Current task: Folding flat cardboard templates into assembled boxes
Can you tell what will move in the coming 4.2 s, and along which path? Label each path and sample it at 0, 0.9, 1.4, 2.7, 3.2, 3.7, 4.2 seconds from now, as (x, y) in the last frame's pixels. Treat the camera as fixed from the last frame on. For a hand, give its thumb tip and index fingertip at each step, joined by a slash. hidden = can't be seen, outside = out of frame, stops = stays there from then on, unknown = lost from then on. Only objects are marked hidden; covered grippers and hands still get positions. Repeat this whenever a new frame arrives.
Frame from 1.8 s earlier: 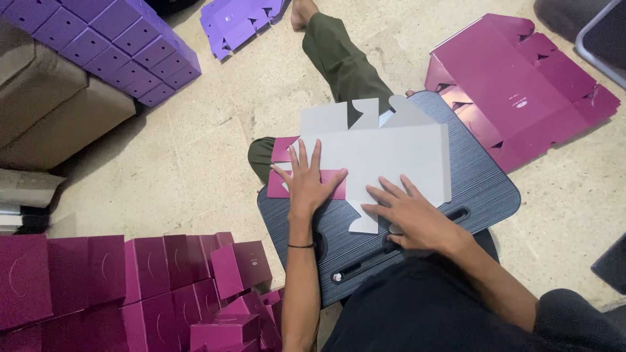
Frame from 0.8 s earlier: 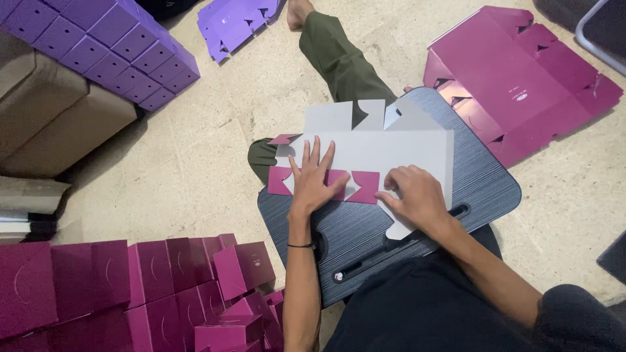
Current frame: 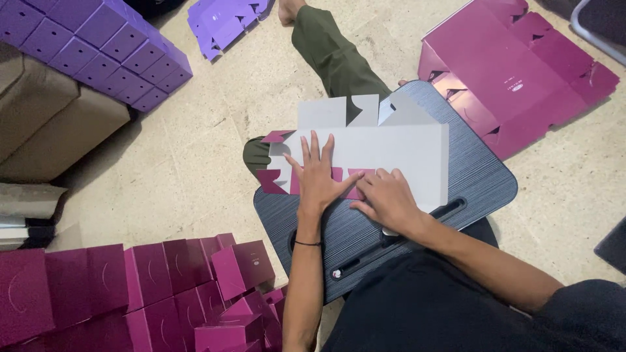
magenta cardboard box template with white inside: (359, 158) (331, 155) (332, 154) (335, 149) (338, 159) stops
left hand: (365, 175)/(332, 134) (339, 167)/(353, 145) (339, 170)/(350, 147) (383, 178)/(355, 138) (358, 212)/(358, 165) (375, 185)/(361, 159) (382, 194)/(369, 147)
right hand: (352, 204)/(364, 196) (395, 214)/(380, 193) (387, 194)/(389, 190) (408, 178)/(398, 159) (417, 173)/(405, 172) (405, 182)/(410, 167) (407, 172)/(427, 130)

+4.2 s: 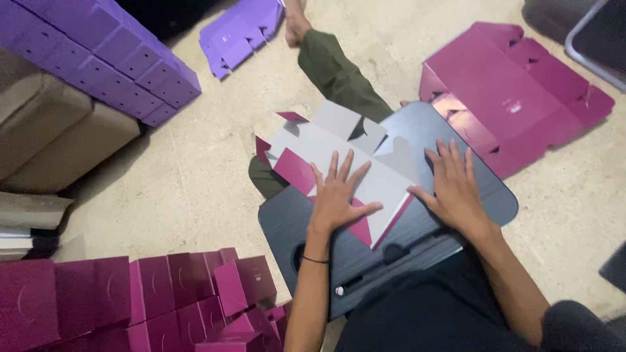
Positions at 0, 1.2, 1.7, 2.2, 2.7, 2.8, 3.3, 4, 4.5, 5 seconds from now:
magenta cardboard box template with white inside: (340, 171) (338, 172) (338, 173) (339, 174) (344, 166) (348, 165) (350, 165) (347, 163) (350, 162) (362, 155)
left hand: (384, 211)/(371, 165) (395, 219)/(376, 162) (394, 218)/(376, 163) (395, 214)/(377, 164) (396, 220)/(385, 166) (394, 224)/(391, 170) (400, 229)/(385, 162) (402, 229)/(393, 184) (403, 229)/(394, 184) (383, 200)/(385, 181)
right hand: (409, 190)/(427, 150) (418, 188)/(431, 190) (423, 187)/(436, 195) (393, 223)/(404, 227) (375, 259)/(384, 257) (383, 229)/(389, 229) (404, 200)/(403, 194) (393, 172)/(406, 174) (423, 201)/(436, 204) (404, 208)/(404, 186)

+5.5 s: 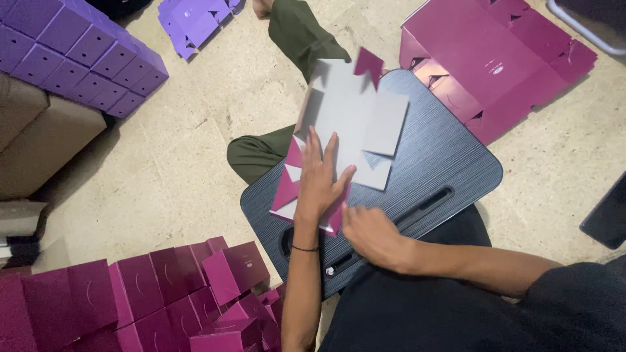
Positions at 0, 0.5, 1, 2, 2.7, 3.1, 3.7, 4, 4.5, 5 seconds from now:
magenta cardboard box template with white inside: (339, 143) (378, 151) (377, 151) (374, 150) (341, 158) (337, 158) (334, 155) (345, 157) stops
left hand: (355, 166)/(337, 131) (367, 169)/(374, 145) (349, 172)/(365, 145) (370, 178)/(369, 155) (335, 193)/(307, 137) (329, 183)/(310, 152) (327, 167)/(310, 153) (358, 175)/(318, 156) stops
right hand: (353, 227)/(347, 212) (388, 237)/(370, 205) (370, 190)/(381, 177) (375, 191)/(381, 191) (363, 203)/(364, 198) (407, 176)/(396, 171) (386, 163)/(391, 154) (398, 145)/(405, 143) (408, 143)/(422, 145) (393, 162)/(404, 166)

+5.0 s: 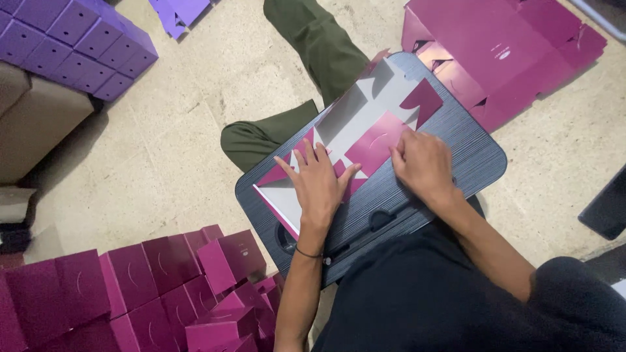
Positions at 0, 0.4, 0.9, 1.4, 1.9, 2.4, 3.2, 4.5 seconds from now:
magenta cardboard box template with white inside: (346, 143) (349, 142) (344, 133) (347, 131) (339, 130) (329, 121) (328, 120) (334, 110)
left hand: (360, 165)/(318, 143) (359, 164)/(320, 140) (343, 168)/(322, 135) (364, 165)/(349, 181) (342, 143)/(322, 125) (348, 144)/(338, 141) (342, 146)/(346, 149) (334, 149)/(321, 140)
right hand: (394, 150)/(405, 155) (366, 179)/(374, 180) (411, 134)/(433, 118) (431, 121)/(472, 82) (426, 123)/(432, 113) (408, 136)/(402, 135) (393, 137)/(388, 140) (390, 136)/(391, 140)

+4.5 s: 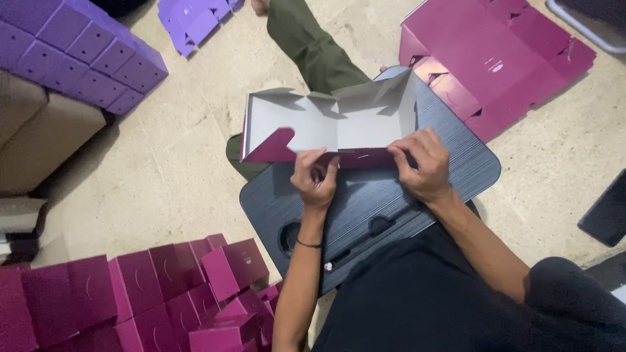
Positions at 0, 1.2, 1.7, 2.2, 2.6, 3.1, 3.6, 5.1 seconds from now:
magenta cardboard box template with white inside: (335, 121) (353, 135) (335, 124) (334, 126) (340, 121) (362, 102) (360, 106) (352, 110)
left hand: (336, 158)/(322, 150) (327, 165)/(319, 142) (366, 171)/(342, 156) (348, 182)/(344, 164) (350, 180)/(347, 169) (351, 163)/(345, 170) (350, 163)/(343, 170) (315, 158)/(324, 158)
right hand: (388, 144)/(389, 148) (424, 130)/(432, 122) (385, 153)/(381, 148) (386, 158)/(370, 152) (387, 159)/(382, 147) (393, 137)/(398, 113) (399, 135)/(394, 132) (386, 146)/(396, 147)

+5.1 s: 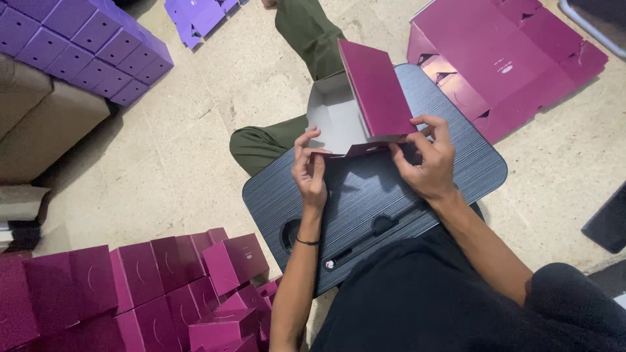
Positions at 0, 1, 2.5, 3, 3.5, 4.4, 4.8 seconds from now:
magenta cardboard box template with white inside: (360, 106) (365, 107) (357, 144) (350, 157) (346, 156) (347, 151) (345, 143)
left hand: (321, 153)/(330, 153) (401, 199)/(387, 149) (316, 148)/(307, 134) (298, 159)/(294, 143) (296, 158)/(290, 142) (302, 165)/(299, 150) (284, 161)/(304, 150)
right hand: (394, 142)/(403, 144) (380, 152)/(403, 143) (391, 147)/(402, 128) (393, 127)/(385, 101) (390, 122)/(381, 100) (389, 134)/(385, 114) (405, 143)/(401, 135)

